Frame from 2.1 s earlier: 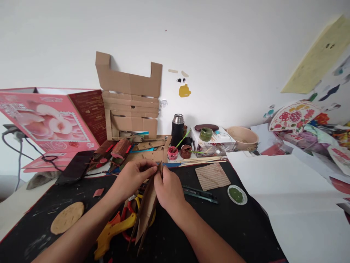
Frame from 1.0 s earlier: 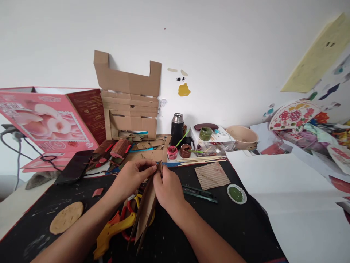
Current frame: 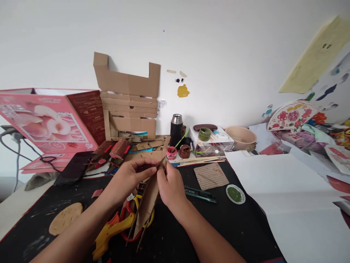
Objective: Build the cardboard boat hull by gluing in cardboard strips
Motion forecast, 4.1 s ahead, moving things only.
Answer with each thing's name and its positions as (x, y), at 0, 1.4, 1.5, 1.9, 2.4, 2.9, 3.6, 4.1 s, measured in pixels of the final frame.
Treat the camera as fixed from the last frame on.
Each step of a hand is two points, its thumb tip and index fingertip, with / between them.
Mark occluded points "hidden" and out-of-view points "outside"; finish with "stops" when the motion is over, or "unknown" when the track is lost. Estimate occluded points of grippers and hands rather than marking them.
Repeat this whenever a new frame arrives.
brown cardboard boat hull: (149, 199) (148, 177) (147, 177) (144, 184) (145, 191) (144, 192) (145, 191) (148, 173)
left hand: (160, 167)/(160, 163) (155, 182)/(158, 152) (156, 179)/(155, 149) (157, 182)/(164, 158) (156, 188)/(169, 177) (156, 189)/(169, 178) (159, 187)/(171, 167) (161, 178)/(154, 147)
right hand: (160, 166)/(156, 171) (154, 161)/(154, 167) (155, 159)/(156, 169) (173, 148)/(163, 157) (175, 147)/(165, 157) (176, 148)/(167, 155) (179, 147)/(169, 155) (158, 157)/(157, 165)

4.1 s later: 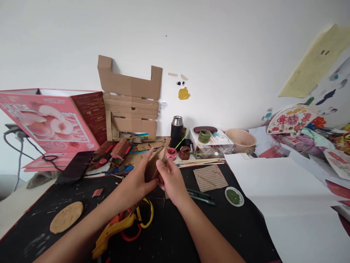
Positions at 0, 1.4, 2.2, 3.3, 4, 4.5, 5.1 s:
brown cardboard boat hull: (148, 174) (145, 185) (141, 179) (112, 165) (111, 163) (122, 168) (129, 171)
yellow hot glue gun: (109, 231) (109, 231) (109, 231) (107, 217) (155, 162) (164, 161) (157, 163)
left hand: (161, 179)/(155, 148) (153, 162)/(157, 158) (149, 159)/(150, 156) (121, 140)/(122, 138) (116, 145)/(116, 135) (127, 154)/(131, 142) (133, 158)/(137, 146)
right hand: (158, 158)/(157, 165) (158, 159)/(159, 173) (156, 160)/(155, 176) (111, 228)/(113, 217) (158, 160)/(159, 170) (159, 159)/(151, 165) (150, 163)/(148, 173)

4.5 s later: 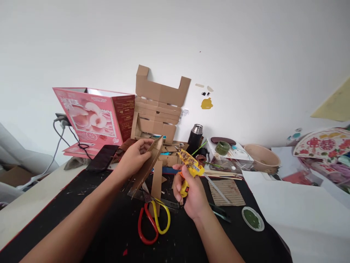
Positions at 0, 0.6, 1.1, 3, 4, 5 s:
brown cardboard boat hull: (146, 166) (151, 170) (152, 175) (151, 178) stops
yellow hot glue gun: (190, 167) (182, 168) stops
left hand: (152, 154)/(155, 143) (156, 159)/(159, 148) (159, 162)/(163, 154) stops
right hand: (186, 164)/(174, 168) (177, 167)/(169, 175) (176, 166)/(172, 179) (172, 169)/(168, 180) (174, 168)/(169, 176) (175, 168)/(170, 178)

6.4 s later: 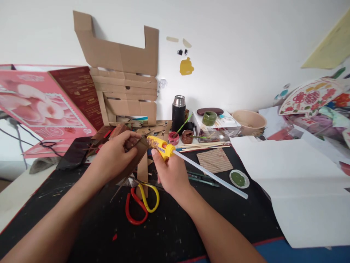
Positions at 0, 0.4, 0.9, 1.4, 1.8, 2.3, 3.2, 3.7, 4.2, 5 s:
brown cardboard boat hull: (131, 164) (131, 165) (131, 164) (103, 140) (113, 149) (125, 157) (143, 163) (144, 164) (146, 165) (147, 166)
yellow hot glue gun: (161, 148) (158, 149) (155, 152) (152, 157) (124, 196) (122, 203) stops
left hand: (136, 148)/(141, 139) (137, 148)/(141, 139) (138, 147)/(142, 139) (107, 128)/(105, 117) (120, 134)/(121, 122) (131, 140)/(133, 130) (150, 147)/(152, 143) (150, 146)/(153, 144) (151, 147)/(156, 146) (152, 149)/(157, 148)
right hand: (152, 149)/(152, 160) (149, 152)/(149, 161) (146, 154)/(148, 163) (141, 161)/(147, 165) (125, 203)/(130, 195) (125, 187)/(127, 182) (152, 145)/(154, 153) (153, 148)/(155, 159) (154, 148)/(155, 158) (155, 150)/(157, 161)

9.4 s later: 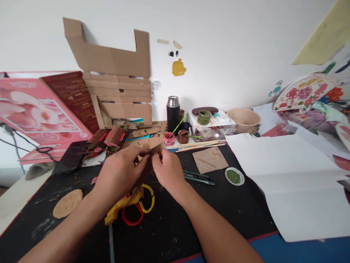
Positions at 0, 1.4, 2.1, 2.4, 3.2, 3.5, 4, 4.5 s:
left hand: (147, 155)/(147, 154) (148, 158)/(151, 158) stops

